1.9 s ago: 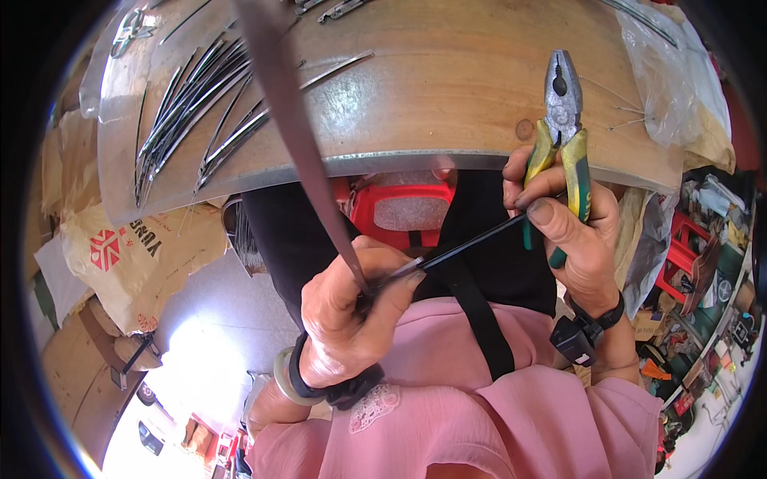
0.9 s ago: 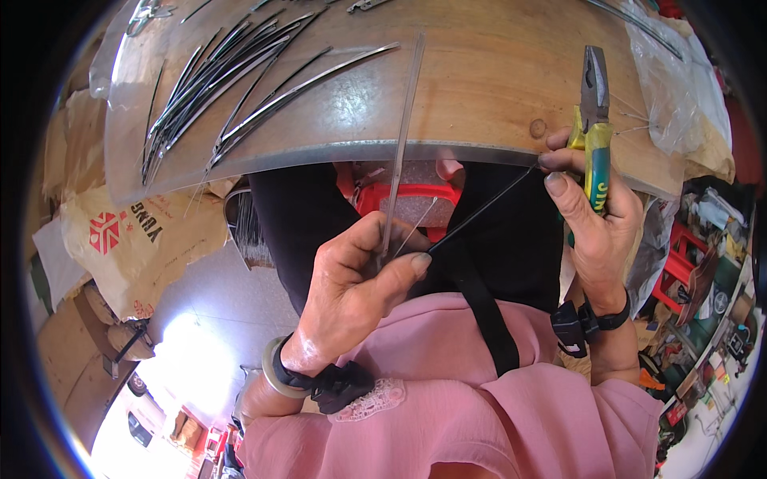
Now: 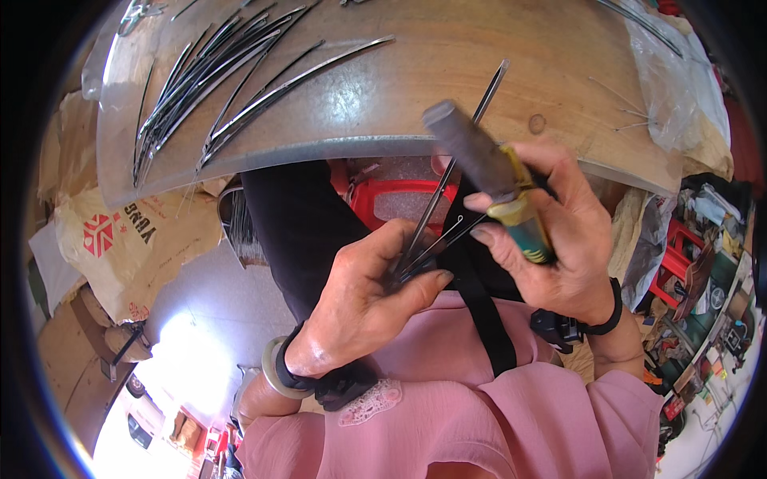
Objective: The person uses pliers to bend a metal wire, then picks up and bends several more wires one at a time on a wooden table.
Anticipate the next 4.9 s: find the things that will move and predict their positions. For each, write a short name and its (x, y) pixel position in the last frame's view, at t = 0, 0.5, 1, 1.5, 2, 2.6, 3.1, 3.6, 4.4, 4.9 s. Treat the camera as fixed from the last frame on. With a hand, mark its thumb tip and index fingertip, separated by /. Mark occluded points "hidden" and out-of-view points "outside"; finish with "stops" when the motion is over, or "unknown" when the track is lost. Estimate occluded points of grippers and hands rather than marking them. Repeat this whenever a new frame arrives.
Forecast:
yellow-green handled pliers: (499, 186) (468, 209) (505, 191) (600, 144) (602, 148) (630, 153) (545, 183) (464, 201) (478, 227) (549, 183)
hinged metal umbrella rib: (407, 254) (409, 238) (393, 226) (342, 223) (355, 245) (394, 231) (406, 252) (405, 260) (431, 257) (401, 250)
thin wire with looped end: (436, 243) (447, 248) (454, 235) (460, 212) (476, 212) (495, 213) (476, 233) (450, 251) (435, 292) (432, 254)
left hand: (434, 286)/(437, 241) (432, 265)/(435, 249) (409, 238)/(415, 234) (358, 221)/(365, 218) (343, 262)/(371, 205) (407, 250)/(404, 230) (422, 276)/(426, 272) (422, 286)/(426, 277) (473, 259)/(471, 248) (433, 222)/(451, 232)
right hand: (481, 235)/(486, 204) (482, 247)/(488, 220) (498, 232)/(504, 213) (554, 191)/(557, 180) (619, 192)/(597, 184) (588, 196)/(596, 182) (545, 215)/(557, 193) (509, 235)/(511, 207) (522, 247)/(513, 227) (527, 234)/(552, 204)

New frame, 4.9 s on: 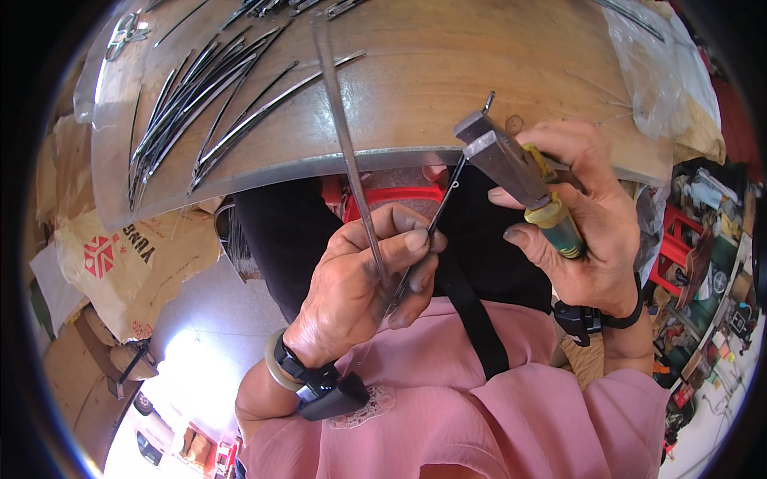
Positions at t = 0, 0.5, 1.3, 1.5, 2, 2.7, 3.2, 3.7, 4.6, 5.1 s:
yellow-green handled pliers: (527, 186) (479, 210) (453, 216) (449, 216) (445, 215) (439, 215) (436, 212) (440, 218) (484, 242) (396, 214)
hinged metal umbrella rib: (383, 261) (388, 257) (390, 249) (390, 248) (394, 244) (397, 240) (401, 229) (403, 232) (421, 252) (321, 208)
thin wire with looped end: (415, 263) (411, 268) (407, 264) (408, 263) (408, 260) (406, 255) (409, 245) (408, 252) (426, 219) (320, 265)
left hand: (413, 232)/(433, 240) (417, 224)/(439, 233) (415, 216)/(439, 215) (416, 216)/(439, 212) (419, 213)/(436, 206) (414, 211)/(428, 201) (414, 201)/(425, 199) (417, 202)/(433, 202) (416, 233)/(419, 235) (323, 195)/(325, 195)
right hand: (507, 238)/(532, 206) (500, 256)/(495, 217) (486, 251)/(485, 220) (483, 249)/(482, 219) (479, 244)/(484, 219) (474, 242)/(481, 220) (473, 241)/(483, 217) (478, 249)/(486, 221) (486, 292)/(490, 243) (440, 265)/(451, 225)

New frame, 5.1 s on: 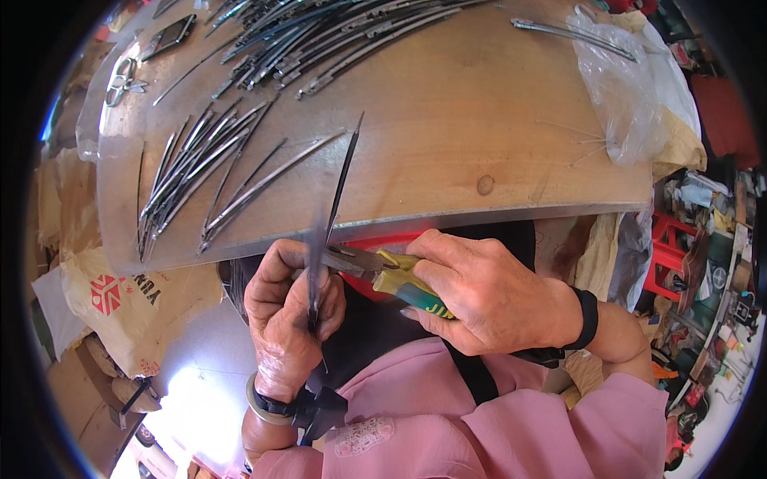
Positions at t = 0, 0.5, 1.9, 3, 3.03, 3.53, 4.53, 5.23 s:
yellow-green handled pliers: (383, 273) (435, 267) (542, 102) (596, 7) (605, 30) (565, 158) (584, 167) (657, 165)
hinged metal umbrella rib: (318, 275) (330, 292) hidden hidden hidden hidden hidden hidden
hinged metal umbrella rib: hidden hidden hidden hidden hidden hidden (358, 50) (378, 266)
thin wire with looped end: hidden hidden hidden (564, 52) (564, 52) (504, 230) (504, 281) (484, 232)
folded dark metal umbrella rib: hidden hidden hidden hidden hidden hidden (385, 67) (366, 90)
left hand: (318, 266)/(320, 263) (334, 285)/(346, 284) (318, 99)/(325, 69) (538, 79)/(519, 15) (514, 103)/(515, 44) (443, 259)/(474, 224) (324, 79)/(323, 73) (398, 298)/(403, 268)
right hand: (424, 315)/(431, 281) (438, 341)/(448, 282) (582, 140)/(579, 126) (563, 60)/(543, 43) (564, 82)/(544, 63) (531, 227)/(532, 209) (595, 221)/(581, 208) (610, 223)/(606, 201)

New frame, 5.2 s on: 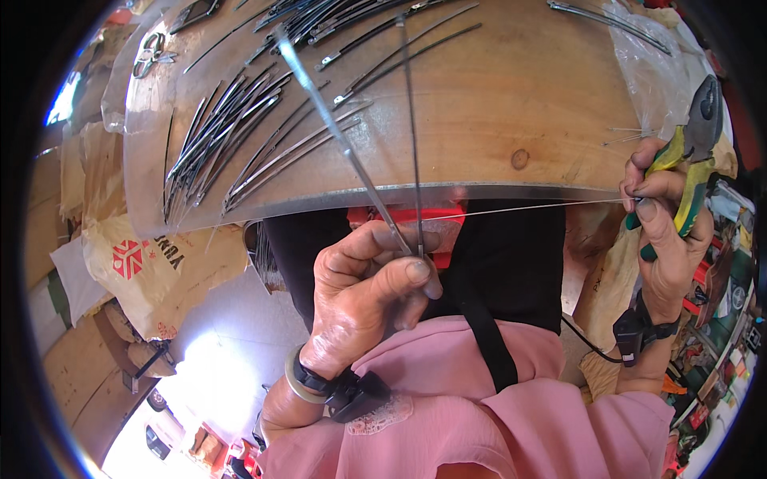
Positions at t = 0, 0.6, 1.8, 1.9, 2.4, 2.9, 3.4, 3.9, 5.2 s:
yellow-green handled pliers: (689, 156) (665, 170) (620, 162) (610, 167) (599, 166) (563, 169) (544, 172) (539, 172) (533, 177)
hinged metal umbrella rib: (405, 234) (424, 247) (425, 234) (430, 237) (434, 233) (437, 227) (442, 226) stops
thin wire with looped end: (515, 208) (520, 234) (491, 224) (489, 226) (487, 223) (480, 220) stops
left hand: (423, 268)/(430, 238) (435, 271)/(432, 260) (437, 261)/(437, 245) (443, 259)/(436, 247) (444, 256)/(443, 245) (448, 248)/(444, 244) (455, 248)/(451, 243) (458, 247)/(456, 240) (462, 243)/(456, 245)
right hand: (641, 210)/(638, 188) (608, 218)/(616, 196) (583, 195)/(587, 185) (578, 198)/(582, 189) (567, 197)/(574, 189) (548, 200)/(556, 183) (537, 205)/(550, 183) (533, 205)/(549, 181) (527, 208)/(544, 185)

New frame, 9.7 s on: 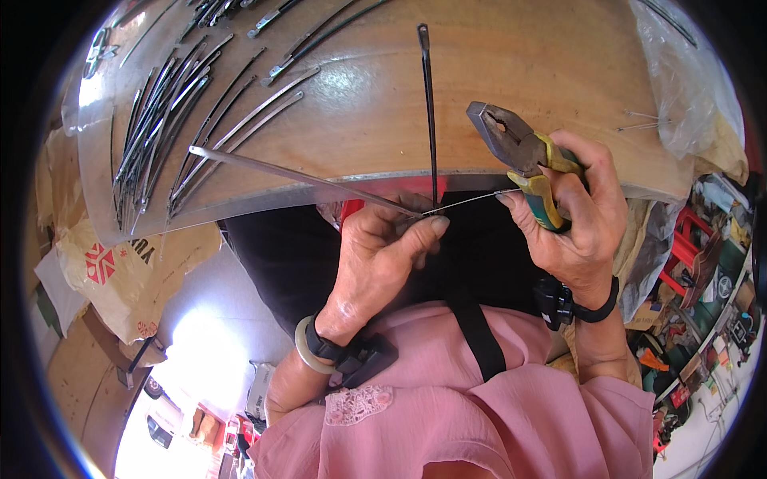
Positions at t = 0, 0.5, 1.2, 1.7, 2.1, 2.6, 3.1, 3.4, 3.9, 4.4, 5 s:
yellow-green handled pliers: (529, 162) (527, 162) (527, 163) (526, 162) (511, 198) (527, 200) (569, 184) (572, 180) (605, 175) (542, 187) (570, 181)
hinged metal umbrella rib: (416, 208) (417, 208) (417, 208) (416, 210) (413, 229) (393, 261) (379, 270) (380, 270) (380, 276) (395, 278) (360, 260)
thin wire with looped end: (455, 205) (456, 204) (458, 203) (457, 202) (453, 234) (445, 255) (462, 252) (463, 253) (450, 261) (445, 273) (447, 255)
left hand: (443, 222)/(437, 224) (443, 221)/(440, 218) (443, 220)/(440, 216) (442, 220)/(436, 219) (434, 242)/(431, 239) (413, 275)/(412, 267) (390, 280)/(392, 270) (388, 283)/(391, 273) (399, 293)/(403, 285) (402, 298)/(402, 305) (368, 278)/(366, 272)
right hand: (513, 191)/(544, 180) (510, 190)/(541, 180) (510, 190)/(543, 183) (504, 192)/(546, 183) (494, 238)/(536, 212) (506, 247)/(524, 227) (533, 237)/(544, 218) (540, 233)/(553, 211) (550, 246)/(553, 228) (504, 265)/(513, 248) (528, 248)/(530, 234)

